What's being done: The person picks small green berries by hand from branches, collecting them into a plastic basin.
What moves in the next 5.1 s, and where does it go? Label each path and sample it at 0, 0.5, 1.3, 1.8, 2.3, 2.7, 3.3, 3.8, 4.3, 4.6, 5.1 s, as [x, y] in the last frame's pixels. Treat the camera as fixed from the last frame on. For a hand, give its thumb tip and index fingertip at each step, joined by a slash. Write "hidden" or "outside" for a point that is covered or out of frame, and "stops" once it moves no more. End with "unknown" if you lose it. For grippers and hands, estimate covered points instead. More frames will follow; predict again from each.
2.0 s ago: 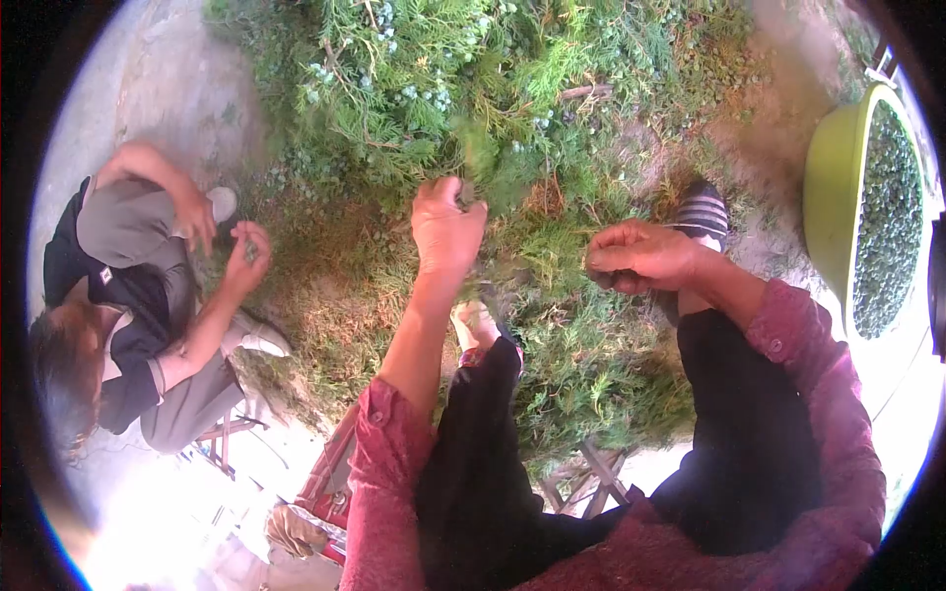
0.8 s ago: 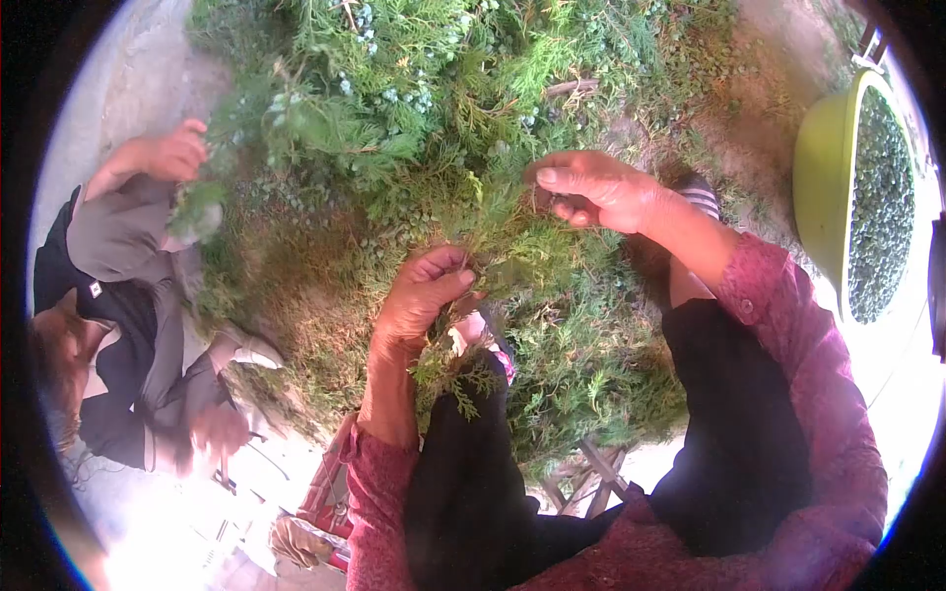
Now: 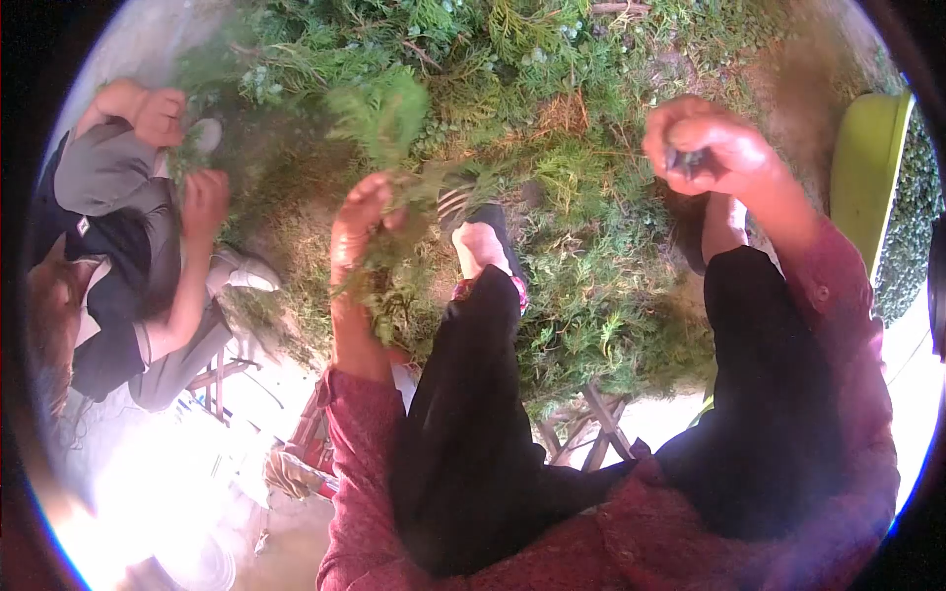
small cypress sprig: [389, 185] [492, 136] [519, 125] hidden hidden hidden hidden hidden hidden hidden hidden
cypress branch with long bare stem: hidden hidden hidden hidden hidden [571, 58] [602, 45] [542, 146] [540, 156] [474, 131] [577, 139]
handful of green berries: [681, 158] hidden hidden [691, 150] [697, 149] [711, 161] [719, 152] hidden hidden hidden hidden
left hand: [390, 188]/[402, 176] [485, 129]/[495, 124] [502, 149]/[505, 145] [359, 275]/[346, 261] [602, 102]/[582, 96] [592, 90]/[571, 82] [618, 112]/[615, 99] [486, 123]/[488, 113] [361, 97]/[372, 97] [300, 119]/[310, 121] [440, 30]/[457, 28]
right hand: [662, 141]/[662, 167] [563, 167]/[573, 173] [629, 210]/[612, 219] [696, 117]/[682, 136] [689, 114]/[681, 130] [700, 125]/[692, 141] [713, 119]/[703, 136] [673, 129]/[660, 142] [639, 187]/[631, 176] [682, 189]/[671, 176] [640, 172]/[617, 120]

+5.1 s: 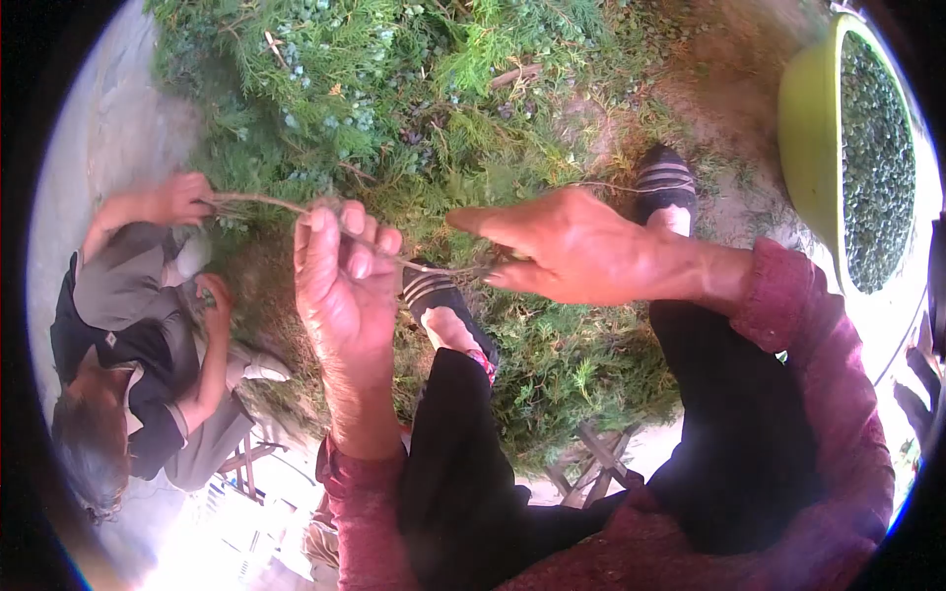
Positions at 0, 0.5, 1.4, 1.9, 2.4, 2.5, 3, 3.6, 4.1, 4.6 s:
cypress branch with long bare stem: [429, 266] [493, 223] [459, 238] [455, 227] outside outside outside outside outside outside
handful of green berries: hidden hidden [542, 250] [540, 253] outside outside outside outside outside outside
left hand: [310, 221]/[321, 214] [530, 263]/[522, 261] [428, 216]/[443, 223] [422, 225]/[435, 234] unknown
right hand: [504, 265]/[479, 224] [517, 242]/[516, 228] [524, 223]/[510, 235] [506, 226]/[489, 221] unknown

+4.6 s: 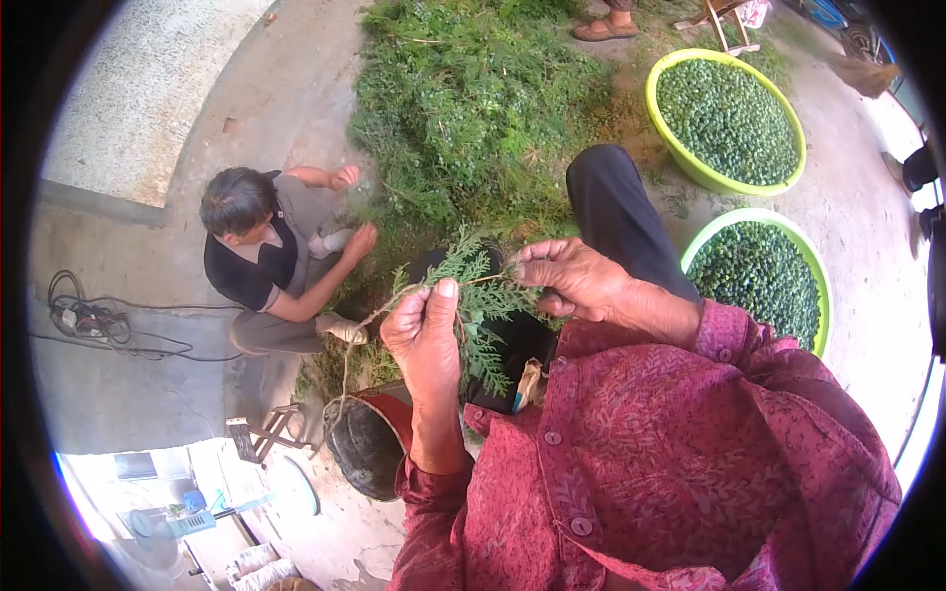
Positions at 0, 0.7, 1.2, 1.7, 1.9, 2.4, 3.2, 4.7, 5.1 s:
cypress branch with long bare stem: [473, 293] [456, 274] [486, 272] [498, 277] [497, 277] [498, 261] [472, 247] [449, 209] [436, 194]
handful of green berries: [537, 305] [520, 302] [539, 285] [539, 293] [542, 292] hidden hidden hidden hidden
left hand: [447, 281]/[449, 301] [429, 258]/[437, 270] [471, 255]/[475, 266] [484, 258]/[485, 271] [481, 257]/[483, 268] [483, 248]/[485, 258] [436, 218]/[443, 226] [415, 195]/[420, 204] [407, 189]/[416, 194]
right hand: [518, 269]/[518, 268] [505, 277]/[507, 290] [505, 251]/[506, 266] [512, 263]/[512, 270] [512, 256]/[514, 266] [503, 264]/[499, 252] [777, 283]/[784, 270] [536, 266]/[532, 272] [487, 253]/[489, 241]

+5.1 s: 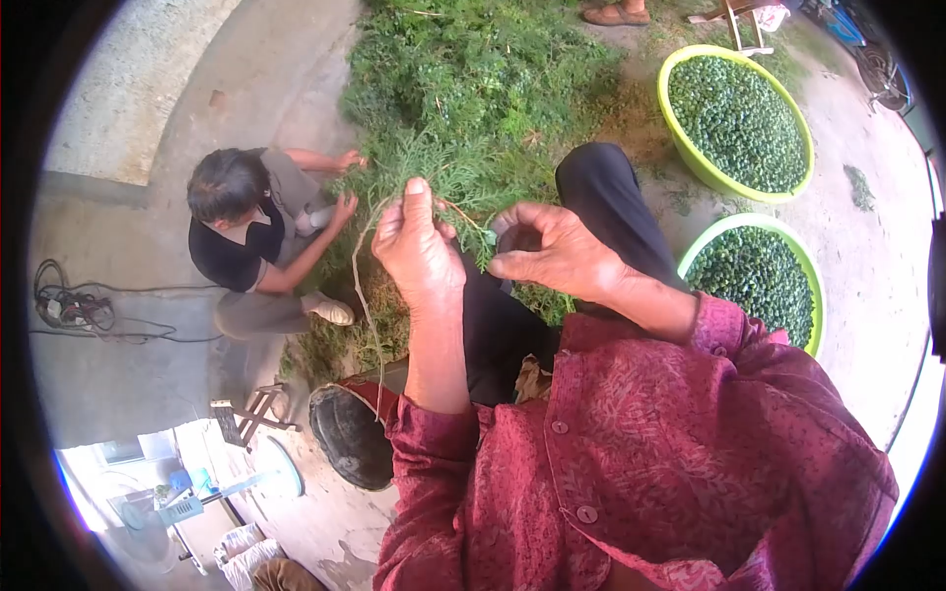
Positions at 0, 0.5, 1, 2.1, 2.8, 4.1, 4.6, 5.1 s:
cypress branch with long bare stem: [440, 189] [376, 222] hidden hidden hidden hidden hidden hidden
bushy cypress branch: hidden hidden hidden [540, 199] [536, 184] [485, 148] [494, 152] [483, 163]
left hand: [409, 182]/[418, 188] [352, 214]/[353, 219] [434, 305]/[437, 312] [524, 210]/[527, 206] [508, 200]/[510, 194] [501, 153]/[503, 159] [500, 154]/[502, 161] [467, 158]/[475, 160]
right hand: [496, 259]/[498, 244] [546, 211]/[540, 214] [581, 93]/[580, 100] [552, 180]/[554, 177] [564, 184]/[567, 180] [516, 155]/[519, 161] [513, 146]/[518, 152] [521, 138]/[525, 146]

